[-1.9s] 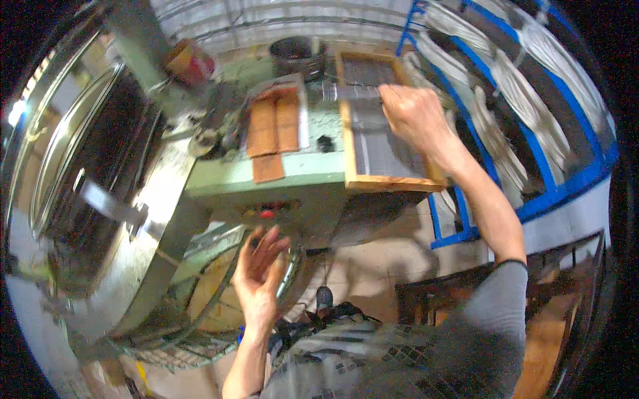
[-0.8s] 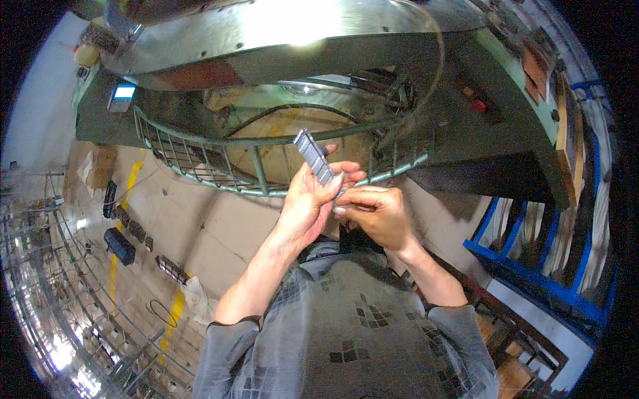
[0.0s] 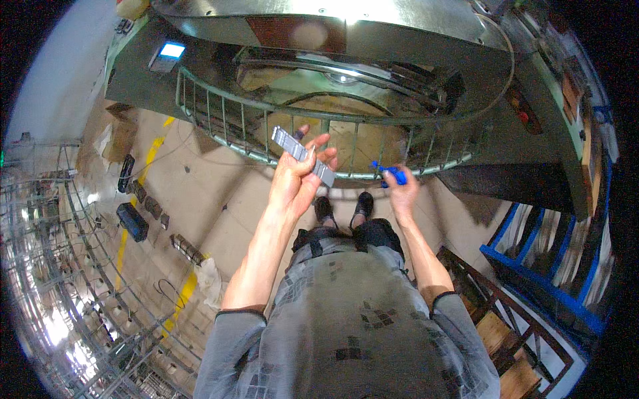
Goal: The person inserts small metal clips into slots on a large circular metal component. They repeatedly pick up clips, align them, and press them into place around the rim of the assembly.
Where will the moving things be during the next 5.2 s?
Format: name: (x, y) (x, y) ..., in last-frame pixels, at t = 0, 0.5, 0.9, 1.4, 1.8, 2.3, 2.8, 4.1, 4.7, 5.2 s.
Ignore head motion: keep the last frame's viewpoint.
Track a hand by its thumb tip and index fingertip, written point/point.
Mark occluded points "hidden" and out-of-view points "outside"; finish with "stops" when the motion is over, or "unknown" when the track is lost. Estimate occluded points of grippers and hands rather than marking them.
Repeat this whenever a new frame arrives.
wide stack of metal needles: (303, 157) (289, 131) (303, 171) (318, 147) (297, 82) (289, 11) (281, 7) stops
blue air blow gun: (394, 175) (369, 192) (381, 186) (408, 173) stops
thin bunch of metal needles: hidden hidden hidden hidden hidden hidden outside (253, 128) (246, 139) (249, 144)
left hand: (313, 151)/(306, 129) (305, 127)/(293, 105) (293, 168)/(309, 153) (334, 143)/(329, 125) (318, 73)/(321, 60) (242, 24)/outside (261, 15)/outside (249, 132)/(265, 125) (247, 142)/(254, 134) (251, 146)/(262, 137)
right hand: (389, 175)/(395, 167) (358, 202)/(373, 204) (374, 205)/(387, 204) (398, 180)/(407, 162) (322, 137)/(325, 118) (269, 38)/(272, 39) (305, 18)/(315, 8) (269, 99)/(271, 103) (252, 116)/(256, 116) (254, 113)/(257, 115)

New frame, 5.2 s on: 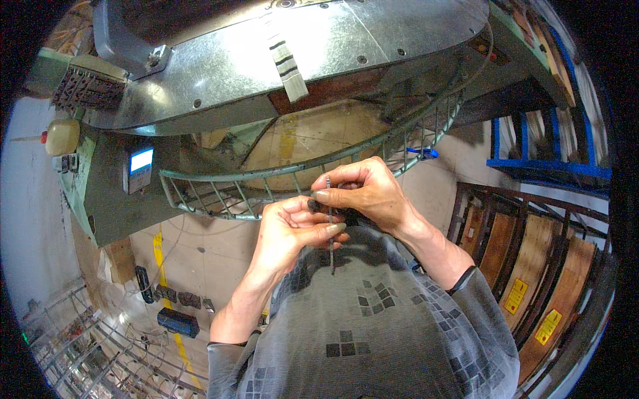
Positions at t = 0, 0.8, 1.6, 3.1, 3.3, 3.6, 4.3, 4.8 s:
thin bunch of metal needles: (330, 225) (301, 195) outside outside stops
left hand: (333, 226)/(333, 210) (302, 198)/(295, 182) outside outside outside outside outside outside
right hand: (320, 195)/(318, 193) (326, 180)/(319, 173) (285, 1)/(299, 10) outside stops

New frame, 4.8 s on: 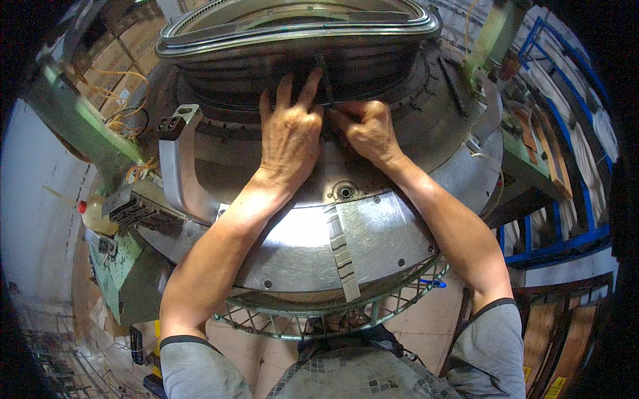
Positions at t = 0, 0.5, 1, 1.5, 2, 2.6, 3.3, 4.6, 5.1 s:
left hand: (311, 122)/(316, 105) (311, 123)/(313, 107) (312, 120)/(314, 108) (311, 123)/(314, 112) (310, 122)/(314, 112) (308, 125)/(314, 114) (305, 128)/(312, 115) (293, 123)/(310, 105) (294, 110)/(308, 87)

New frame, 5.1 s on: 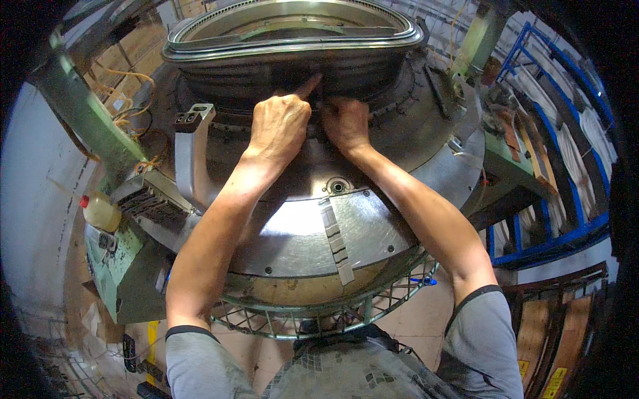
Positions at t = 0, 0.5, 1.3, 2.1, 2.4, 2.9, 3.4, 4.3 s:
thin bunch of metal needles: hidden hidden hidden hidden hidden (347, 234) (302, 295) (312, 307)
left hand: (291, 115)/(303, 94) (282, 111)/(286, 113) (270, 100)/(266, 99) (324, 245)/(337, 226) (328, 255)/(338, 243) (324, 247)/(335, 235) (322, 325)/(311, 302) (313, 312)/(314, 297)
right hand: (323, 109)/(326, 109) (321, 88)/(336, 89) (299, 98)/(318, 98) (348, 272)/(354, 261) (349, 270)/(358, 264) (364, 265)/(373, 262) (330, 345)/(337, 336) (311, 290)/(306, 284)

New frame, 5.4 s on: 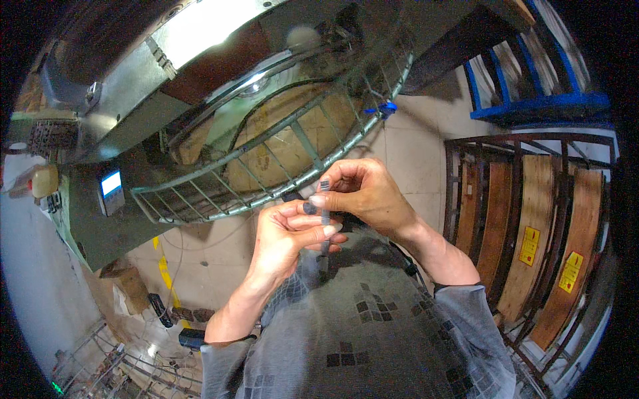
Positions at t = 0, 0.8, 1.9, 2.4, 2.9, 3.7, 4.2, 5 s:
thin bunch of metal needles: (326, 215) (341, 232) (203, 177) (250, 199) (268, 211) (265, 206) (253, 214) (121, 45)
left hand: (331, 227)/(323, 217) (345, 232)/(338, 213) (209, 201)/(212, 180) (257, 226)/(258, 198) (274, 238)/(273, 209) (276, 231)/(273, 202) (262, 221)/(255, 192) (114, 52)/(113, 42)
right hand: (318, 197)/(322, 194) (337, 210)/(333, 210) (190, 141)/(197, 149) (238, 170)/(242, 164) (257, 184)/(259, 176) (257, 188)/(256, 170) (242, 211)/(238, 195) (164, 72)/(165, 58)

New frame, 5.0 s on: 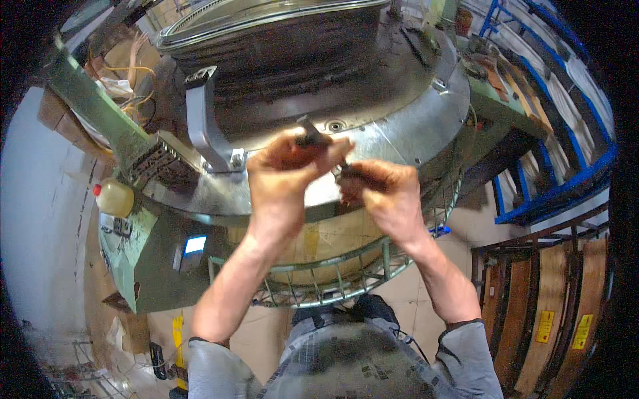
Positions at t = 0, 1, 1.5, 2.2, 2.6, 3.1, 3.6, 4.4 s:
thin bunch of metal needles: (319, 145) (315, 52) stops
left hand: (336, 158)/(328, 143) (296, 58)/(296, 53) (294, 71)/(303, 63) (295, 75)/(304, 67) (297, 68)/(303, 67) (297, 69)/(303, 69) (298, 70)/(303, 68) (296, 77)/(303, 71)
right hand: (346, 189)/(343, 175) (326, 79)/(322, 82) (323, 74)/(327, 82) (328, 80)/(324, 79) stops

